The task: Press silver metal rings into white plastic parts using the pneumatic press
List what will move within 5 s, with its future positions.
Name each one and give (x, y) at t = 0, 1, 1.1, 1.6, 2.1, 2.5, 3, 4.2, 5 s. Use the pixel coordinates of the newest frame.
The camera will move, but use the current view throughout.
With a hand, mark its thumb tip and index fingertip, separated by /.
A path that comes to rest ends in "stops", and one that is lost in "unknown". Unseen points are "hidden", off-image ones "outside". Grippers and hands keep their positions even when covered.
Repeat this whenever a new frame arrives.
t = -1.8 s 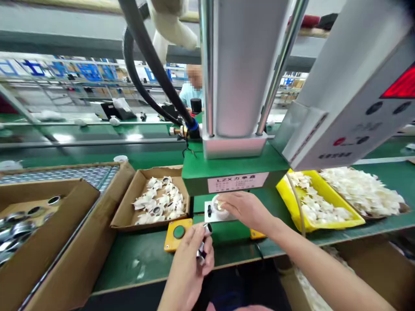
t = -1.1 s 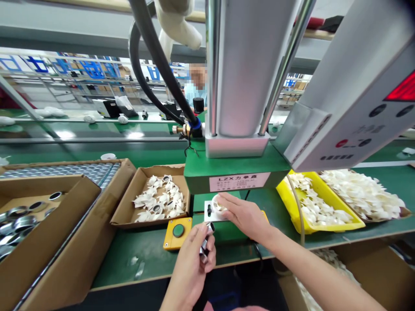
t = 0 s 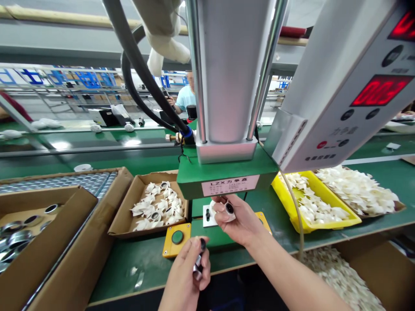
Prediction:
white plastic part: (224, 212) (220, 207) (220, 207) (209, 218) hidden hidden hidden hidden hidden
handful of silver metal rings: (199, 259) (174, 254) (181, 249) (190, 270) (191, 270) (210, 209) (219, 208) (180, 256) (173, 251)
left hand: (202, 236)/(207, 241) (185, 244)/(184, 239) (193, 241)/(192, 237) (193, 247)/(198, 252) (192, 248)/(199, 248) (209, 199)/(213, 199) (219, 189)/(221, 197) (181, 236)/(189, 239) (181, 248)/(180, 241)
right hand: (220, 191)/(219, 192) (252, 230)/(248, 214) (241, 222)/(239, 202) (199, 225)/(196, 215) unknown

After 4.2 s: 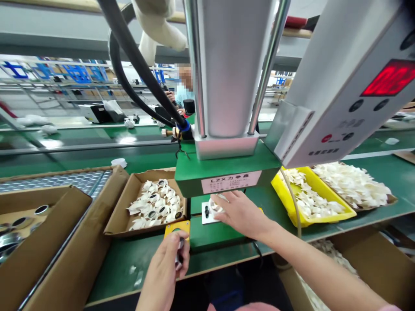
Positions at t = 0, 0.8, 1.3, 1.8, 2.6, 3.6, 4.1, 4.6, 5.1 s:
handful of silver metal rings: (179, 254) (171, 250) (190, 247) (200, 229) (215, 204) (194, 243) (196, 247) hidden hidden
left hand: (180, 234)/(188, 237) (180, 246)/(179, 239) (193, 224)/(199, 216) unknown
right hand: (216, 218)/(213, 199) (258, 223)/(253, 213) (213, 198)/(213, 193) (281, 186)/(273, 182) (297, 176)/(299, 177) (296, 181)/(298, 182) (226, 204)/(220, 202) (227, 208)/(221, 210) (260, 225)/(253, 216)

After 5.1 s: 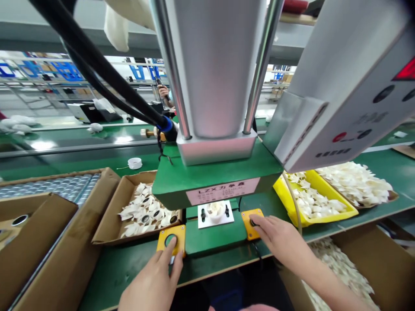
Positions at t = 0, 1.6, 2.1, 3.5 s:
white plastic part: (216, 209) (303, 188) hidden hidden
left hand: (180, 260)/(180, 248) (204, 213)/(204, 208) (220, 190)/(220, 197) (178, 240)/(183, 239)
right hand: (260, 228)/(252, 219) (297, 179)/(290, 173) (291, 177)/(295, 175) (222, 209)/(221, 214)

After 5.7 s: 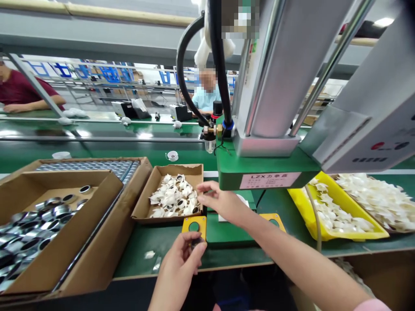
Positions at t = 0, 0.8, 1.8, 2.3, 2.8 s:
white plastic part: hidden hidden (282, 188) (230, 204) (233, 205)
left hand: (203, 241)/(198, 236) (241, 189)/(234, 191) (190, 222)/(190, 215) (193, 233)/(193, 224) (193, 233)/(195, 225)

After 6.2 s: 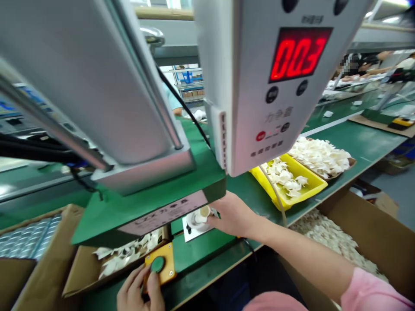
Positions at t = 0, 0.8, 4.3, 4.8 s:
white plastic part: (205, 213) (194, 222) (199, 222) (199, 222)
left hand: (155, 272)/(152, 268) (153, 280)/(150, 272) unknown
right hand: (209, 219)/(197, 207) (203, 228)/(190, 219) unknown

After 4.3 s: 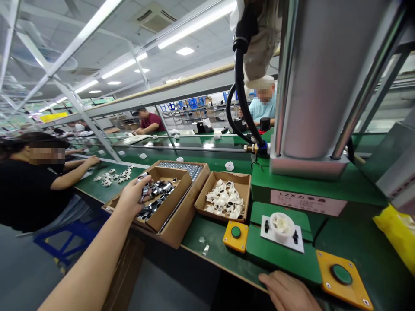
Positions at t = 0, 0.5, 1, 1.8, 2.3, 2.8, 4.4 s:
handful of silver metal rings: (145, 185) (192, 219) (271, 292) (246, 259) (228, 239) (232, 244) (266, 249)
left hand: (150, 177)/(151, 179) (195, 201)/(201, 202) (279, 271)/(283, 273) (247, 243)/(250, 238) (239, 236)/(237, 234) (236, 240)/(237, 231) (272, 228)/(279, 234)

